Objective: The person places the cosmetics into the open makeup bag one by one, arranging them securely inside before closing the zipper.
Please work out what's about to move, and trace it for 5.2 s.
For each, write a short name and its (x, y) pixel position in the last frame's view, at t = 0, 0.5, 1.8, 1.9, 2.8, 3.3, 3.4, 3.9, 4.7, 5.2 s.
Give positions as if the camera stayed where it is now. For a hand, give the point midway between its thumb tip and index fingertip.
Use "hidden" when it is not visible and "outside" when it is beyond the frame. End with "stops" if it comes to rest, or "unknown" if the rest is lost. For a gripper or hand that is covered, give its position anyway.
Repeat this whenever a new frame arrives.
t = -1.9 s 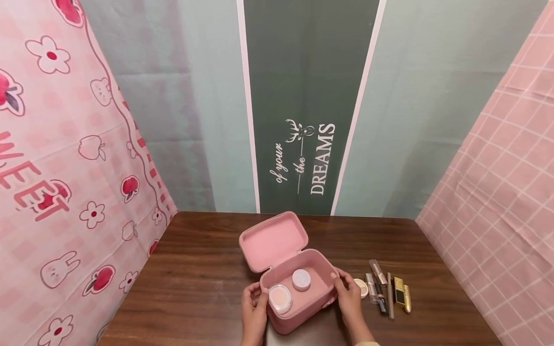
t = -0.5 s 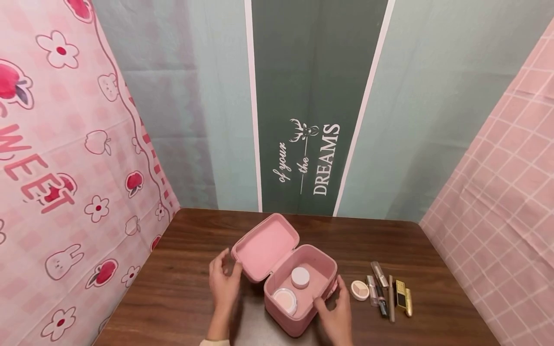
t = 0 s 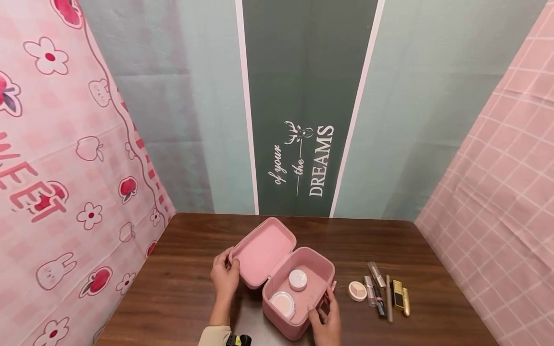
small round beige concealer compact: (357, 290) (357, 290) (357, 290) (357, 290) (357, 290) (353, 287) (352, 286) (346, 282) (343, 284) (343, 273)
left hand: (237, 257) (233, 277) (236, 295) stops
right hand: (327, 300) (328, 287) (335, 287) (339, 286) (366, 299) (363, 293) (363, 292) (358, 286) (352, 285) (350, 274)

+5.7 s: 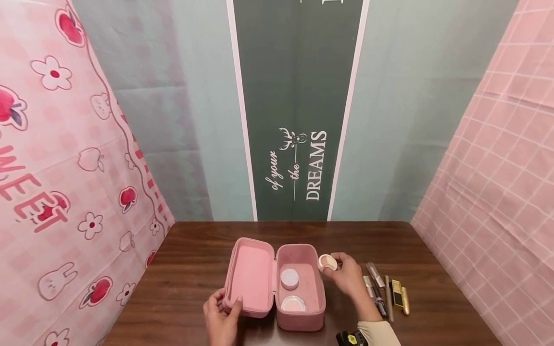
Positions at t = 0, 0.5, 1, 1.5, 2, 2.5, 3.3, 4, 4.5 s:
small round beige concealer compact: (327, 262) (311, 261) (302, 260) (297, 263) (297, 261) (300, 264) (296, 267) stops
right hand: (334, 266) (318, 267) (310, 268) (303, 268) (303, 264) (307, 264) (303, 269) (298, 272) (303, 276)

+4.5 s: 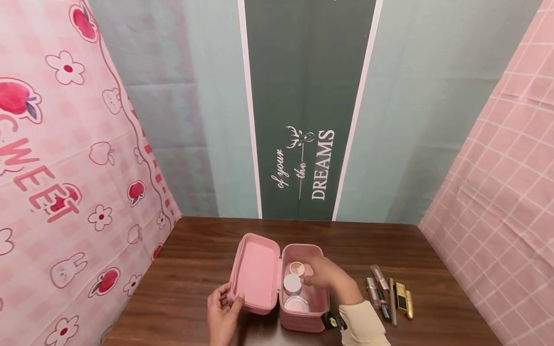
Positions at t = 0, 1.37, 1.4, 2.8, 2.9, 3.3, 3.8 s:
pink and silver lip gloss tube: (373, 291) (373, 291) (373, 291) (367, 284) (368, 284) (364, 282) (363, 271)
right hand: (307, 275) (362, 300) (363, 301) (377, 292) (375, 291) (374, 291) (374, 282)

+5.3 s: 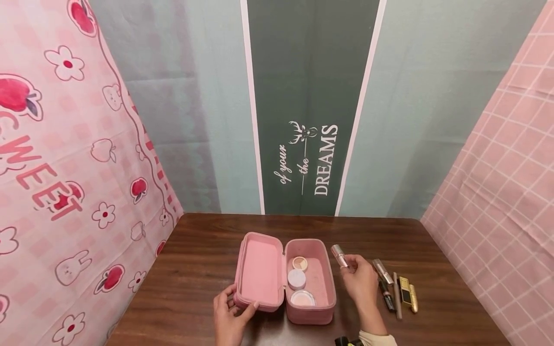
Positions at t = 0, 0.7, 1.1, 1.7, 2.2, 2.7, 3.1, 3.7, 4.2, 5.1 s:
pink and silver lip gloss tube: (340, 257) (325, 254) (320, 254) (316, 252) (317, 282) stops
right hand: (352, 266) (336, 263) (328, 261) (325, 258) (323, 257) (316, 268) (331, 273) (357, 282) (378, 286) (394, 295)

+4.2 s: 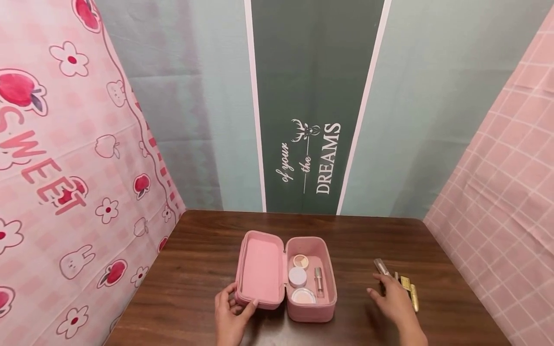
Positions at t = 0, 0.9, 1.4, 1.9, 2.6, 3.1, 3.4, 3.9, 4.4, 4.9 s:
black cosmetic tube: (383, 287) (384, 289) (379, 289) (374, 286) (364, 273) (358, 267) (352, 258) (338, 252) (329, 247) (324, 243)
right hand: (379, 286) (395, 295) (390, 298) (388, 288) (382, 281) (375, 276) (369, 266) (354, 256) (341, 249) (334, 242)

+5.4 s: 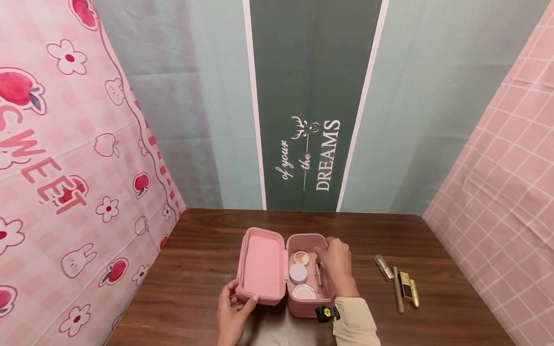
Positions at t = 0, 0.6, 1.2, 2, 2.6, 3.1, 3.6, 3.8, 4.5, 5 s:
black cosmetic tube: (319, 250) (311, 265) stops
slim brown makeup pencil: (398, 289) (398, 289) (398, 289) (398, 289) (398, 289) (394, 286) (396, 286) (393, 285) (398, 270) (383, 265)
right hand: (328, 245) (321, 264) (341, 270) (377, 279) (401, 287) (406, 297) (405, 302) (404, 300) (413, 288) (402, 283)

